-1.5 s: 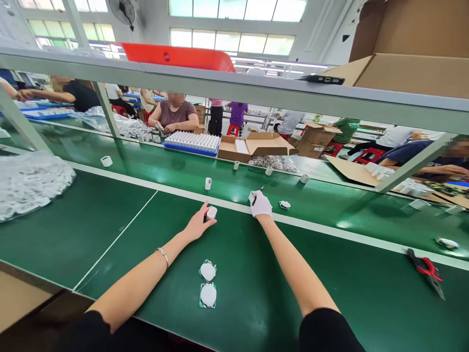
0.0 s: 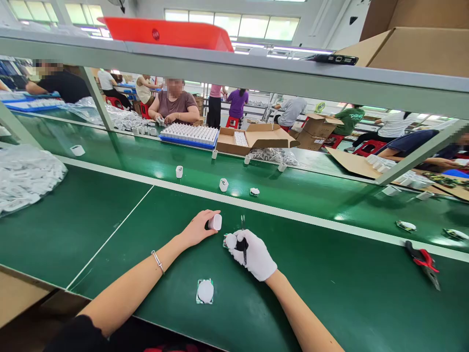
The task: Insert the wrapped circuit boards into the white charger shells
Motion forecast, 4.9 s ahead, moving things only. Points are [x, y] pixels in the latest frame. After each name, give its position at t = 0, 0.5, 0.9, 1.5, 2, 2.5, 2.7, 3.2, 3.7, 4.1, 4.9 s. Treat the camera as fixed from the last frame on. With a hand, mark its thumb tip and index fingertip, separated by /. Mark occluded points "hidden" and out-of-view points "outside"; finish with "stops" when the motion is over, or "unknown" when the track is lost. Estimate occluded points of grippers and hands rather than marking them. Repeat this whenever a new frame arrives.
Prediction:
black tweezers: [244, 242] [249, 241] [247, 243] [243, 242] [246, 229] [212, 180] [227, 201] [261, 237] [255, 237] [255, 235] [251, 242]
white charger shell: [215, 222] [220, 231] [222, 232] [225, 233] [226, 228] [217, 226] [216, 226] [222, 233] [225, 237] stops
white-wrapped circuit board: [230, 241] [231, 233] [231, 233] [231, 233] [228, 228] [219, 225] [217, 224] [224, 231] [225, 235] stops
white-wrapped circuit board: [254, 192] [254, 192] [254, 192] [254, 192] [254, 192] [206, 181] [218, 203] [232, 219] stops
left hand: [215, 229]/[221, 211] [219, 238]/[229, 225] [219, 238]/[229, 224] [220, 237]/[231, 223] [227, 237]/[230, 219] [215, 236]/[224, 218] [213, 234]/[223, 216] [221, 243]/[228, 224] [223, 248]/[232, 232] [223, 247]/[232, 237] [223, 246]/[232, 238]
right hand: [230, 246]/[237, 243] [234, 242]/[241, 246] [233, 242]/[236, 244] [231, 243]/[237, 243] [233, 218]/[238, 223] [205, 177]/[209, 178] [222, 189]/[221, 197] [261, 228]/[246, 228] [250, 230]/[241, 232] [248, 227]/[239, 230] [239, 234]/[233, 237]

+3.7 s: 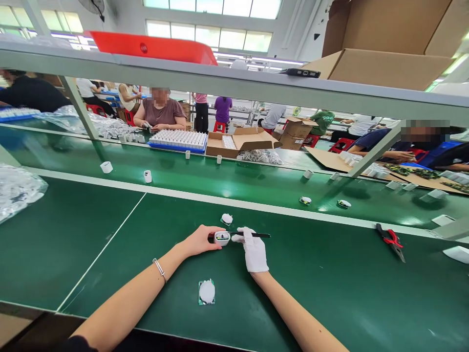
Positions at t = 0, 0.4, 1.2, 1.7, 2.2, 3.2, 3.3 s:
black tweezers: [250, 234] [250, 232] [247, 239] [245, 241] [247, 234] [244, 238] [234, 249]
left hand: [221, 248]/[228, 231] [220, 247]/[228, 236] [221, 246]/[228, 237] [220, 246]/[229, 238] [221, 247]/[229, 237] [220, 247]/[227, 222] [219, 247]/[222, 216]
right hand: [245, 227]/[237, 230] [242, 224]/[235, 228] [235, 232]/[230, 236] [231, 236]/[229, 241] [235, 227]/[233, 232] [232, 234]/[234, 232] [224, 239]/[229, 238]

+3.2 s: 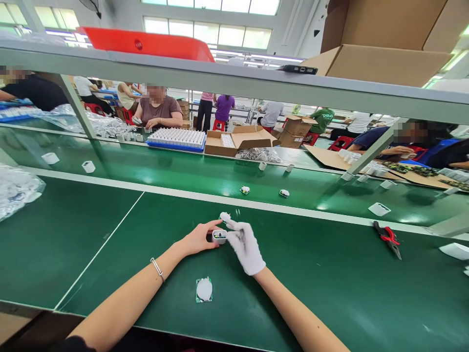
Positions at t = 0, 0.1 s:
black tweezers: [241, 236] [231, 246]

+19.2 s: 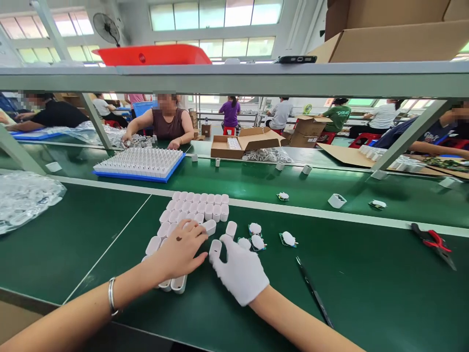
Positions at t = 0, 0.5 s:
white charger shell: [215, 250] [216, 233]
left hand: [205, 252]/[208, 242] [210, 223]/[210, 230]
right hand: [216, 245]/[219, 236] [225, 234]/[222, 223]

